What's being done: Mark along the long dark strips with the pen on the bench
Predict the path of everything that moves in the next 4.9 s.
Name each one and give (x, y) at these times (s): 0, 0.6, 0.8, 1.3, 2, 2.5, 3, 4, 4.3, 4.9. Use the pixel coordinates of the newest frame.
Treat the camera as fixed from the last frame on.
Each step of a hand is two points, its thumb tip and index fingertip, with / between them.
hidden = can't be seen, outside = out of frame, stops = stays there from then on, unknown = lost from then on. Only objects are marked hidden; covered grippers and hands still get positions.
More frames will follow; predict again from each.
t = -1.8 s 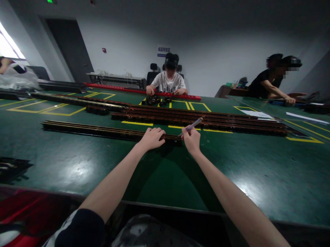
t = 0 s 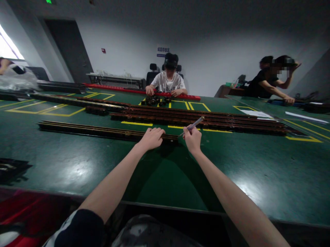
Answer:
purple marking pen: (192, 126) (191, 126) (191, 126) (192, 126) (191, 130) (179, 138) (175, 139) (190, 135) (175, 141) (183, 135)
bundle of long dark strips: (113, 132) (113, 132) (113, 133) (113, 132) (113, 133) (119, 133) (124, 135) (138, 135) (144, 136) (153, 137)
left hand: (161, 137)/(164, 135) (161, 138)/(165, 135) (162, 138)/(164, 134) (160, 139)/(160, 133) (154, 138)/(154, 133) (164, 139)/(162, 133) (167, 139)/(166, 135) (160, 138)/(157, 132) (164, 140)/(161, 133) (169, 138)/(168, 133)
right hand: (183, 126)/(183, 132) (183, 125)/(183, 132) (182, 125)/(183, 132) (184, 126)/(184, 131) (182, 128)/(181, 131) (173, 134)/(170, 134) (171, 134)/(171, 136) (188, 130)/(187, 132) (171, 135)/(171, 137) (181, 129)/(181, 132)

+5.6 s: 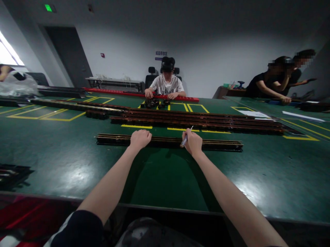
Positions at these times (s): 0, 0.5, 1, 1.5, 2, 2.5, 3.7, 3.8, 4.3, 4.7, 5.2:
purple marking pen: (186, 138) (177, 141) (192, 137) (180, 141) (182, 137) (187, 136) stops
bundle of long dark strips: (168, 142) (183, 146) (194, 144) (204, 147) (209, 146) stops
left hand: (151, 132)/(149, 140) (163, 135)/(162, 141) (152, 132)/(148, 139) (158, 134)/(156, 141) (164, 134)/(163, 137) (152, 129)/(153, 133) (150, 132)/(151, 138) stops
right hand: (184, 132)/(184, 135) (175, 136)/(175, 138) (190, 134)/(190, 136) (178, 136)/(179, 138) (181, 134)/(180, 135) (186, 133)/(186, 134) stops

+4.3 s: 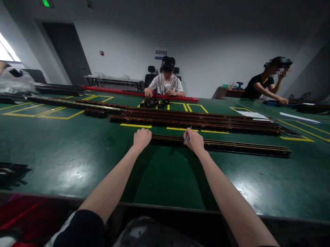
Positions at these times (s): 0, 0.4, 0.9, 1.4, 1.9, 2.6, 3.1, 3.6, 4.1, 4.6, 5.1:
purple marking pen: (187, 137) (187, 137) (187, 137) (187, 137) (187, 137) (187, 136) (189, 136) (192, 136) (192, 137) (191, 133) (171, 119)
bundle of long dark strips: (208, 145) (208, 145) (208, 146) (208, 145) (208, 145) (208, 145) (209, 145) (213, 146) (219, 148) stops
right hand: (185, 133)/(185, 135) (185, 133)/(185, 135) (185, 134)/(185, 135) (185, 133)/(185, 135) (185, 134)/(185, 135) (185, 134)/(185, 135) (186, 133)/(186, 135) (189, 132)/(189, 135) (190, 132)/(190, 136) (186, 127)/(183, 129) (160, 115)/(159, 119)

